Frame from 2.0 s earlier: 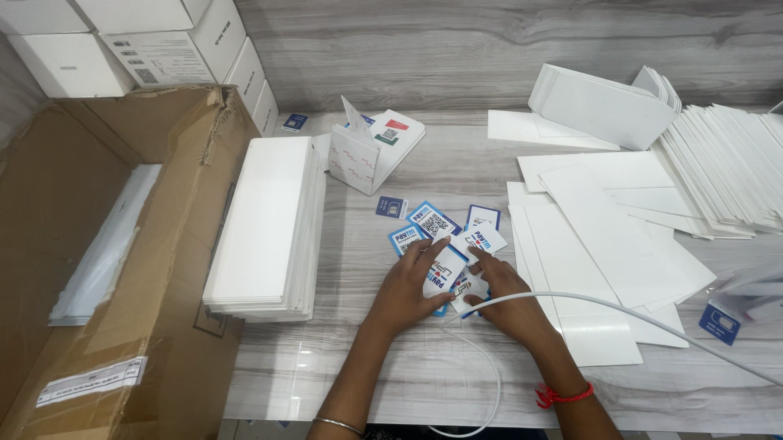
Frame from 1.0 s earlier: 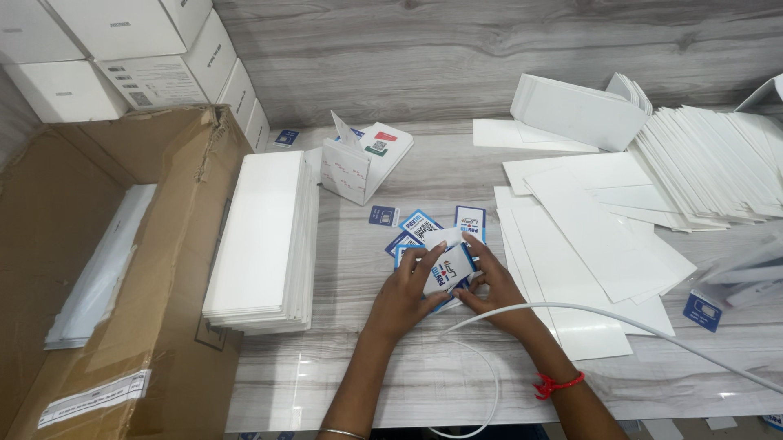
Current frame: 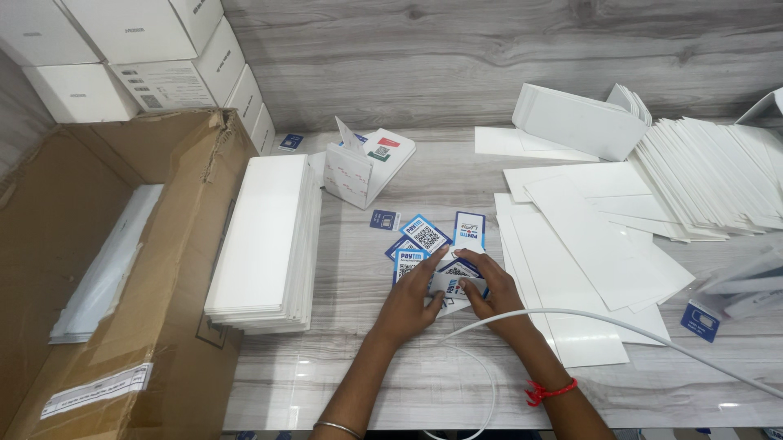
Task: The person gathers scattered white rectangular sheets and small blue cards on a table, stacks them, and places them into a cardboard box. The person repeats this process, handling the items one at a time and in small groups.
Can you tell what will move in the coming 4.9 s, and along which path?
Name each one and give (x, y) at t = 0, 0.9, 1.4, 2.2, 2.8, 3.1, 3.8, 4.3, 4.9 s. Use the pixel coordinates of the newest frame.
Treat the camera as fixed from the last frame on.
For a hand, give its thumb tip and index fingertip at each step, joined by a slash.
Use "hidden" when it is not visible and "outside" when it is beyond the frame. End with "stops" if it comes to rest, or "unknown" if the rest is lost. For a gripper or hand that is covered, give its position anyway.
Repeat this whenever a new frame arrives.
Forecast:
stack of Paytm cards: (455, 286) (453, 268) (449, 282) (444, 315) (15, 359) (48, 376) (147, 249) (125, 310) (158, 311)
cardboard box flap: (163, 262) (163, 262) (163, 262) (163, 262) (163, 262) (156, 277) (228, 257) (254, 274) (254, 272)
left hand: (445, 295)/(442, 245) (435, 278)/(435, 263) (439, 294)/(439, 264) (442, 347)/(430, 288) (57, 401)/outside (29, 409)/(56, 386) (124, 286)/(172, 268) (146, 317)/(103, 337) (153, 316)/(123, 315)
right hand: (459, 281)/(458, 255) (488, 269)/(489, 263) (453, 284)/(448, 263) (461, 318)/(429, 269) (205, 374)/(198, 332) (126, 427)/(108, 380) (208, 437)/(161, 402) (261, 390)/(241, 375) (259, 371)/(236, 368)

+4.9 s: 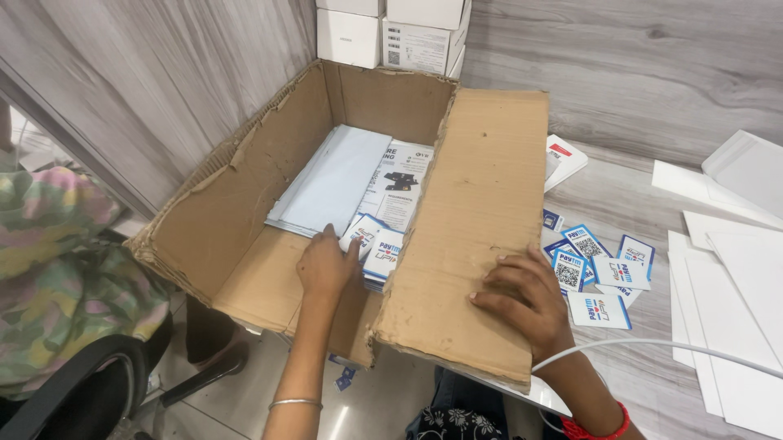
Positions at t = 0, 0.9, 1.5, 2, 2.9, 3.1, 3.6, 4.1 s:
second stack of Paytm cards: (604, 274) (601, 279) (573, 287) (564, 285) (563, 288) (571, 290) stops
blue QR code card: (585, 242) (585, 242) (585, 242) (584, 249) (643, 249) stops
cardboard box flap: (475, 230) (380, 207) stops
left hand: (360, 236)/(334, 227) (589, 359)/(589, 326) (586, 321)/(552, 255) (583, 312)/(570, 259) (569, 312)/(573, 258) (568, 316)/(578, 260) (570, 316)/(578, 253) (568, 317)/(575, 248)
right hand: (488, 308)/(476, 297) (555, 309)/(558, 263) (585, 280)/(618, 247) (578, 288)/(586, 254) (600, 320)/(603, 270) (604, 314)/(612, 266) (601, 300)/(612, 271) (609, 293)/(618, 270)

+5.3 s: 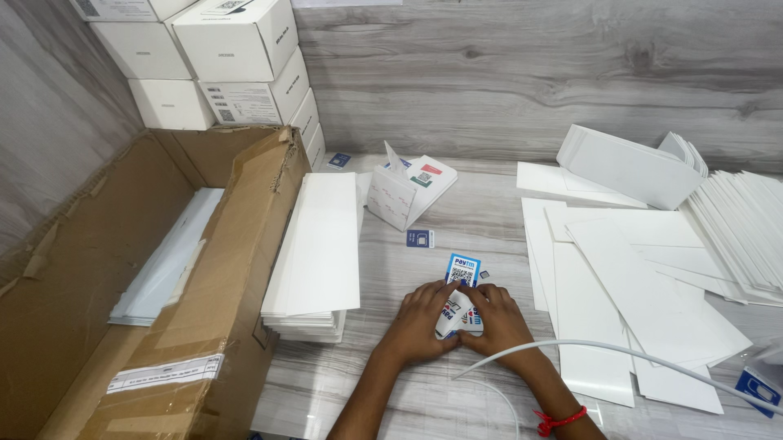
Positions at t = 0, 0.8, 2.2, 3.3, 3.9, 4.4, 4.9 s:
second stack of Paytm cards: (459, 315) (455, 313) (453, 301) (451, 303) (449, 295) (458, 300) (459, 307)
blue QR code card: (462, 271) (462, 271) (462, 338) (450, 323) stops
left hand: (459, 343)/(457, 280) (448, 344)/(440, 289) (450, 319)/(439, 267) (451, 311)/(443, 262) (447, 297)/(438, 285) (451, 296)/(455, 283) (449, 314)/(448, 283)
right hand: (462, 337)/(465, 288) (462, 346)/(463, 284) (450, 327)/(464, 270) (465, 308)/(463, 272) (459, 302)/(457, 279) (458, 308)/(455, 290) (466, 310)/(462, 275)

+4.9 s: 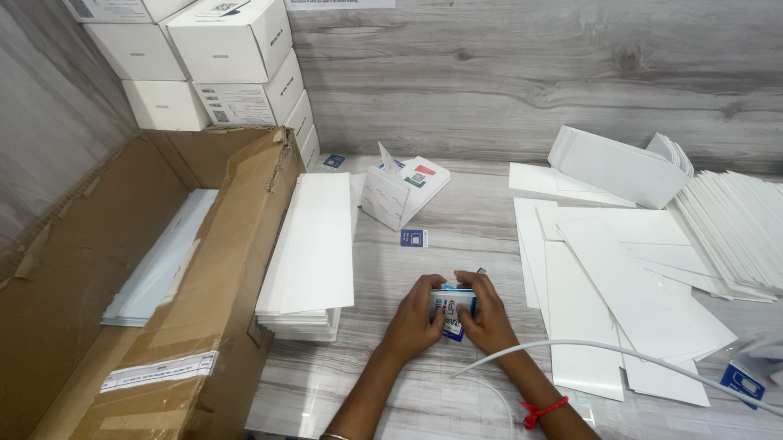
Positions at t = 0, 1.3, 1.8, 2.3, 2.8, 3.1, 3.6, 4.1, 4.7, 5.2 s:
second stack of Paytm cards: (453, 304) (461, 307) (457, 308) (162, 415) outside outside (116, 286) (198, 300) (205, 309) (23, 395)
cardboard box flap: (214, 275) (214, 275) (214, 275) (214, 275) (201, 275) (215, 265) (263, 306) (278, 288) (313, 279) (259, 251)
left hand: (443, 312)/(442, 281) (468, 331)/(457, 282) (470, 334)/(450, 284) (209, 432)/(138, 398) outside outside/(70, 295) (163, 300)/(114, 289) (219, 305)/(178, 305) (210, 304)/(193, 303) outside
right hand: (460, 308)/(455, 273) (485, 297)/(463, 269) (481, 303)/(458, 273) (330, 357)/(318, 316) (240, 395)/(226, 363) (250, 369)/(253, 294) (286, 367)/(284, 319) (246, 398)/(237, 351) (329, 321)/(335, 279) (290, 309)/(316, 219)

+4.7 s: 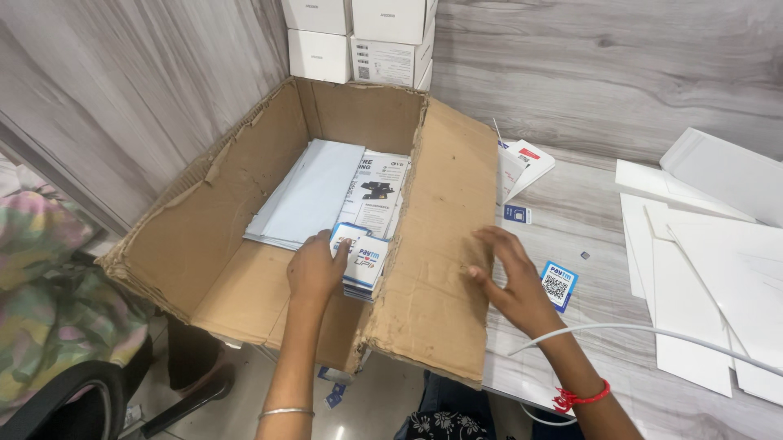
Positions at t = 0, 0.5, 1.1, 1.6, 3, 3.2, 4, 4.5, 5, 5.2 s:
cardboard box flap: (440, 235) (431, 193) (362, 213) stops
white rectangular sheet: (463, 188) (463, 188) (463, 188) (516, 199) (443, 196) stops
left hand: (350, 238)/(330, 235) (430, 337)/(411, 302) (553, 294)/(545, 286) (545, 258)/(529, 209) (511, 223)/(511, 202) (541, 240)/(540, 219) (519, 246)/(520, 238) (522, 247)/(519, 238) (531, 255)/(531, 251) (551, 262)/(555, 253)
right hand: (471, 269)/(477, 234) (509, 234)/(510, 168) (553, 304)/(563, 269) (554, 309)/(563, 280) (553, 308)/(559, 283) (558, 304)/(562, 281) (553, 312)/(562, 281) (554, 309)/(564, 284) (553, 311)/(564, 282) (553, 308)/(570, 278)

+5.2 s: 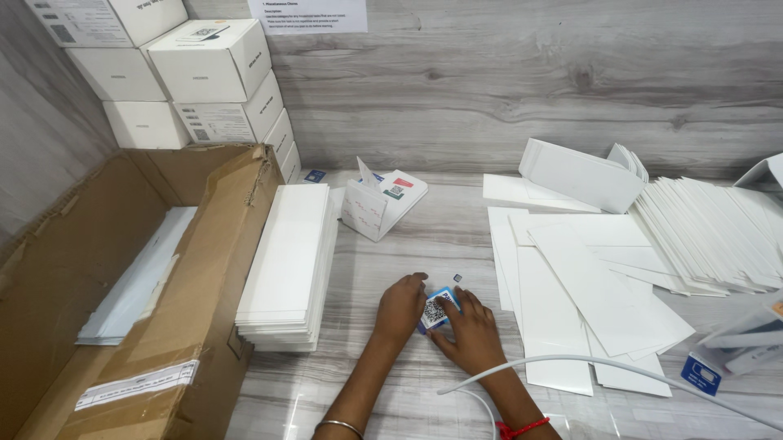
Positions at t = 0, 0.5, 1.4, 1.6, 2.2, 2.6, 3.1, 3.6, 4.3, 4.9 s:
blue QR code card: (437, 309) (447, 305) (451, 298) (455, 295) (366, 330) outside outside (161, 302) (152, 338) hidden
cardboard box flap: (192, 288) (192, 288) (192, 288) (192, 288) (192, 288) (192, 288) (208, 275) (298, 278) (260, 286) (169, 287)
left hand: (421, 288)/(424, 277) (438, 307)/(446, 278) (451, 302)/(452, 298) (453, 304)/(454, 301) (360, 346)/(361, 344) outside/(33, 439) outside/(35, 415) (149, 321)/(153, 327) (102, 314)/(114, 295) outside
right hand: (432, 333)/(442, 299) (449, 322)/(454, 282) (462, 306)/(459, 298) (465, 304)/(467, 288) (440, 311)/(440, 296) (269, 363)/(262, 345) (218, 355)/(230, 272) (305, 304)/(316, 248) (257, 321)/(317, 223) (173, 370)/(157, 325)

